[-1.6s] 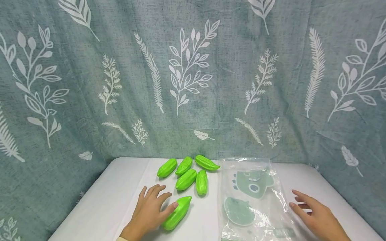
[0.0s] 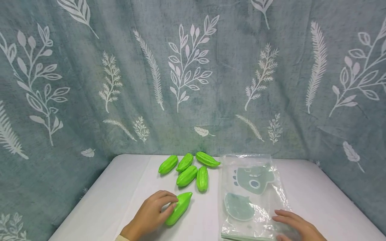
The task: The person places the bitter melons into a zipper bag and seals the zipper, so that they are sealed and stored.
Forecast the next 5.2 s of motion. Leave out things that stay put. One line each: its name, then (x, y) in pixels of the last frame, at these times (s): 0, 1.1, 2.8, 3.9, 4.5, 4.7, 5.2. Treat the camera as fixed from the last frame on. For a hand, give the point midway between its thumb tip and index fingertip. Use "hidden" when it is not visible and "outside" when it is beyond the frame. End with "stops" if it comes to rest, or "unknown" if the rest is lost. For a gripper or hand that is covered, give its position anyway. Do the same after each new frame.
clear zipper bag with green print: (252, 196) (251, 196) (246, 188) stops
left hand: (182, 200) (188, 203) (240, 236) (245, 240) (246, 237) (247, 234) (242, 219)
right hand: (274, 222) (278, 223) (266, 215) (269, 218) (269, 209) (268, 208) (265, 209)

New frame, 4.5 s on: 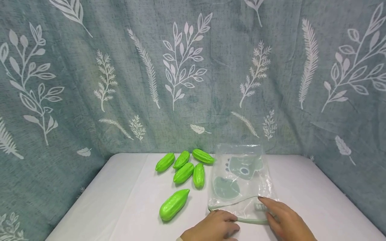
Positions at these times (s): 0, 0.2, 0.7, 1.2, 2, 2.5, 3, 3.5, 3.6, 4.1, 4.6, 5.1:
left hand: (241, 231) (242, 228) (237, 213) (234, 205) (236, 209) (229, 216) (215, 210) (190, 190) (185, 188) (179, 191) (180, 194) (180, 196)

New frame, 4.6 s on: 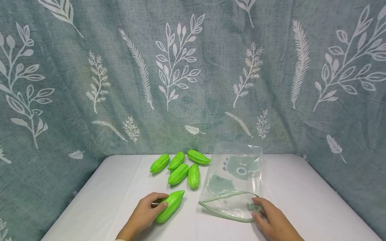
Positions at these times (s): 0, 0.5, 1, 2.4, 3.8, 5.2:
green bitter melon: (170, 206) (169, 206) (169, 207) (169, 204) (177, 204) (187, 205)
left hand: (175, 196) (175, 197) (175, 200) (175, 199) (183, 199) (189, 202)

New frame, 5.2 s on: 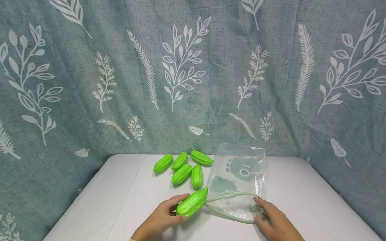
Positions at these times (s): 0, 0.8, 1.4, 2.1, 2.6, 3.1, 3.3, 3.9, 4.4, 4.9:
green bitter melon: (192, 204) (196, 209) (201, 208) (217, 213) (222, 211) (225, 209) (227, 208) (231, 207) stops
left hand: (193, 202) (197, 206) (202, 206) (217, 211) (224, 210) (230, 209) (231, 208) (234, 209) (236, 208) (236, 207)

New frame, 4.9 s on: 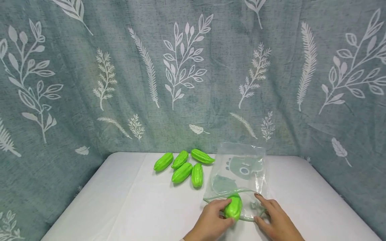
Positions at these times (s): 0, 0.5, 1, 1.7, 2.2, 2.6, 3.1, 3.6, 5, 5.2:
green bitter melon: (233, 206) (235, 205) (237, 204) (236, 202) (238, 200) (239, 199) (238, 198) (238, 197) (241, 187) (241, 185)
left hand: (237, 206) (238, 206) (240, 210) (242, 220) (245, 219) (247, 221) (246, 221) (246, 223) (250, 213) (250, 212)

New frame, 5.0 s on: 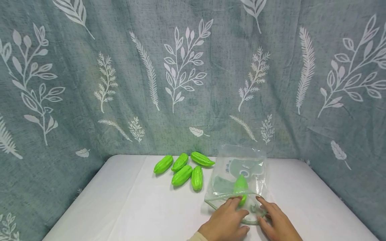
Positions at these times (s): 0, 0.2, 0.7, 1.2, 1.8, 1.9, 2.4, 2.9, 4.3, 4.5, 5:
left hand: (250, 216) (250, 215) (251, 213) (253, 217) (222, 188) (216, 184) (188, 174) (179, 173) (184, 175) stops

